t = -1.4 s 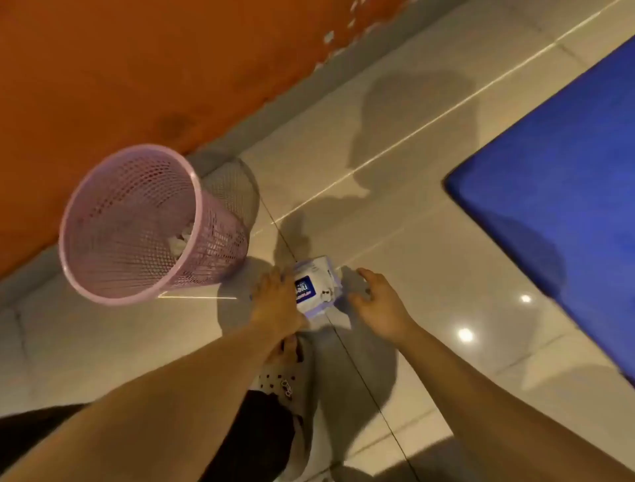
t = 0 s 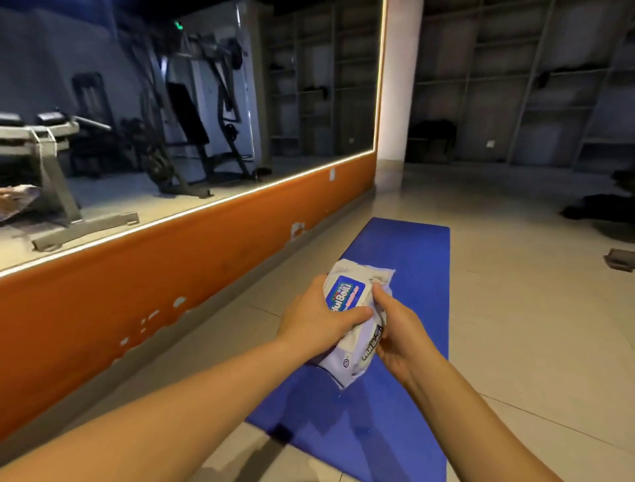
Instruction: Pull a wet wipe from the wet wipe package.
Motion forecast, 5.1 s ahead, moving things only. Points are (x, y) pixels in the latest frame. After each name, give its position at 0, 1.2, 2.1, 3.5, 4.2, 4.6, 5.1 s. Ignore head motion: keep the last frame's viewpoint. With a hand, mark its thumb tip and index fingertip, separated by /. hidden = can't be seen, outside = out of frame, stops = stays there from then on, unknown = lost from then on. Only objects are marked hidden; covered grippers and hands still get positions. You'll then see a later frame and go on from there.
white and lavender wet wipe package: (351, 320) (393, 323) (409, 326) (413, 328) (411, 318) stops
left hand: (373, 308)/(345, 284) (402, 300)/(387, 293) (410, 307)/(409, 290) (403, 303)/(403, 305) (401, 310)/(400, 313) (402, 304)/(402, 309) (395, 309)/(396, 313)
right hand: (372, 286)/(358, 290) (404, 290)/(403, 291) (426, 289)/(421, 294) (424, 297)/(429, 297) (421, 289)/(427, 285) stops

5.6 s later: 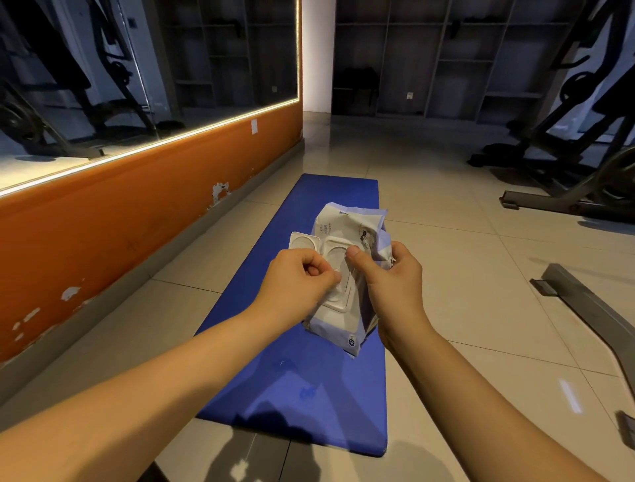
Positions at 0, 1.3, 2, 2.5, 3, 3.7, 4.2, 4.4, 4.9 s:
white and lavender wet wipe package: (346, 278) (351, 287) (338, 298) (304, 328) (315, 330) (321, 306) (319, 296) (322, 291) (326, 270)
white wet wipe: hidden (326, 270) (308, 256) (301, 264) (249, 237) (245, 312) (252, 327) (256, 333) (255, 323)
left hand: (336, 273)/(332, 278) (321, 254)/(320, 256) (291, 226)/(299, 230) (299, 224)/(306, 230) (234, 186)/(240, 193) (306, 281)/(299, 284) (314, 291)/(299, 289) (311, 296)/(293, 297) (310, 256)/(296, 264)
right hand: (352, 250)/(363, 246) (358, 256)/(372, 259) (350, 262)/(360, 264) (318, 293)/(320, 298) (323, 310)/(337, 294) (334, 279)/(350, 269) (325, 277)/(341, 256) (327, 272)/(345, 249) (327, 266)/(350, 235)

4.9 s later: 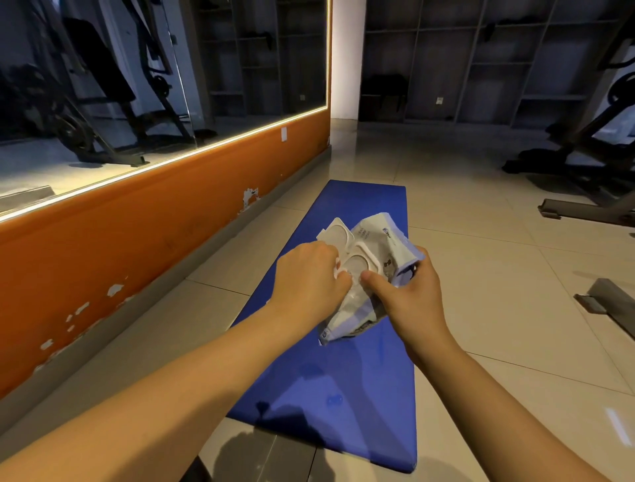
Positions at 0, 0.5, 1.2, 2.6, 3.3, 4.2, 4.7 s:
white and lavender wet wipe package: (363, 278) (361, 296) (350, 298) (356, 310) (360, 306) (362, 300) (382, 292)
white wet wipe: (291, 327) (291, 317) (287, 324) (288, 331) (292, 330) (297, 334) (291, 312)
left hand: (346, 264)/(332, 271) (347, 274)/(337, 284) (344, 279)/(326, 280) (357, 285)/(359, 284) (359, 277)/(362, 280) (362, 270)/(344, 260) (339, 243)/(342, 263)
right hand: (364, 274)/(388, 244) (371, 272)/(390, 251) (363, 281)/(375, 253) (354, 295)/(400, 259) (357, 291)/(397, 256) (357, 283)/(378, 249) (386, 274)/(401, 256)

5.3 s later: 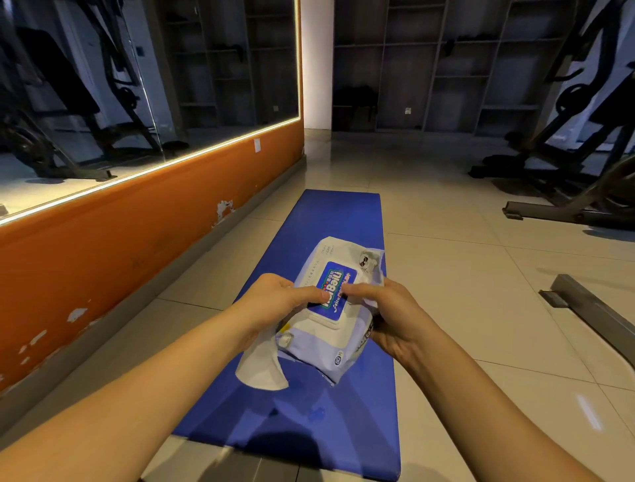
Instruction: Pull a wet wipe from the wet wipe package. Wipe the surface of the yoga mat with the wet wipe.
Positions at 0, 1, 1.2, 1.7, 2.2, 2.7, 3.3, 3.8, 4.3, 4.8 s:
white and lavender wet wipe package: (332, 308) (209, 370) (102, 467) outside outside stops
white wet wipe: (262, 361) (65, 424) outside outside (34, 426) (235, 355) (328, 319) (297, 322) (280, 418) (272, 438)
left hand: (331, 291)/(317, 300) (94, 371)/(110, 358) outside outside (23, 370)/(32, 369) (200, 358)/(206, 360) (328, 318)/(327, 319) (296, 319)/(295, 318) (268, 418)/(267, 425) (266, 443)/(271, 444)
right hand: (339, 287)/(339, 276) (219, 344)/(221, 345) (105, 429)/(108, 429) outside (84, 378)/(53, 412) (260, 337)/(263, 329) (335, 305)/(329, 309) (311, 324)/(309, 326) (311, 381)/(305, 383) (336, 416)/(309, 395)

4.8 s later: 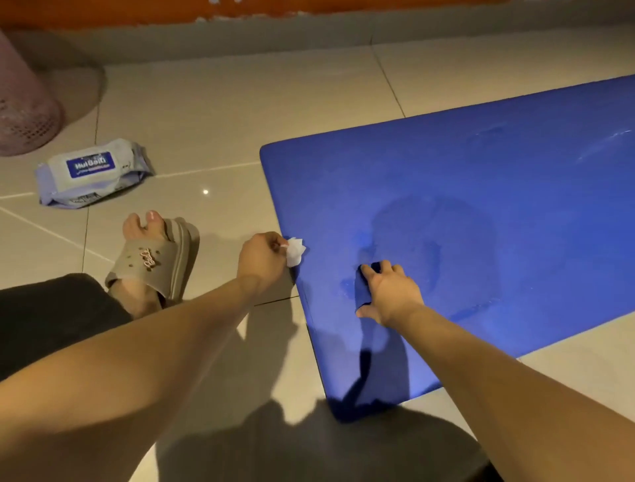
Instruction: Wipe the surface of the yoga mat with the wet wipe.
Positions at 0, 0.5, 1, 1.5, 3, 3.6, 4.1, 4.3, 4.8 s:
white wet wipe: (294, 251) (309, 291) (298, 257) (296, 260) (316, 332) (317, 340) (335, 395) (337, 381) (355, 413)
left hand: (285, 247)/(288, 253) (310, 298)/(307, 302) (288, 262)/(298, 261) (291, 264)/(290, 260) (316, 335)/(310, 335) (315, 343)/(311, 341) (331, 398)/(329, 395) (333, 387)/(332, 388) (352, 409)/(348, 404)
right hand: (361, 311)/(366, 267) (376, 311)/(367, 264) (374, 312)/(363, 261) (373, 312)/(363, 259) (396, 363)/(385, 285) (395, 363)/(384, 284) (395, 363)/(385, 284) (396, 362)/(388, 286) (361, 435)/(354, 408)

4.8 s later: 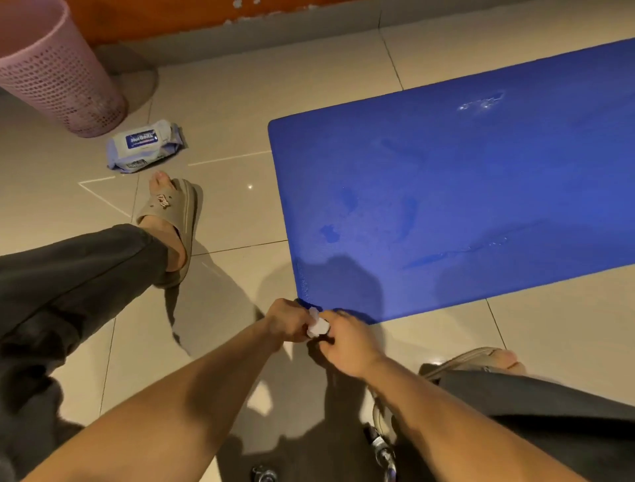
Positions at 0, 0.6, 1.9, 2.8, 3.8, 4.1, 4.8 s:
white wet wipe: (317, 324) (356, 317) (338, 321) (314, 311) (348, 290) (366, 285) (391, 275)
left hand: (315, 321)/(313, 318) (319, 305)/(308, 311) (315, 301)/(304, 288) (296, 309)/(307, 301) (312, 308)/(307, 248) (311, 307)/(307, 247) (313, 310)/(298, 249)
right hand: (319, 339)/(318, 321) (365, 313)/(369, 308) (345, 322)/(348, 317) (323, 318)/(321, 309) (363, 299)/(357, 292) (375, 301)/(371, 298) (371, 296)/(389, 274)

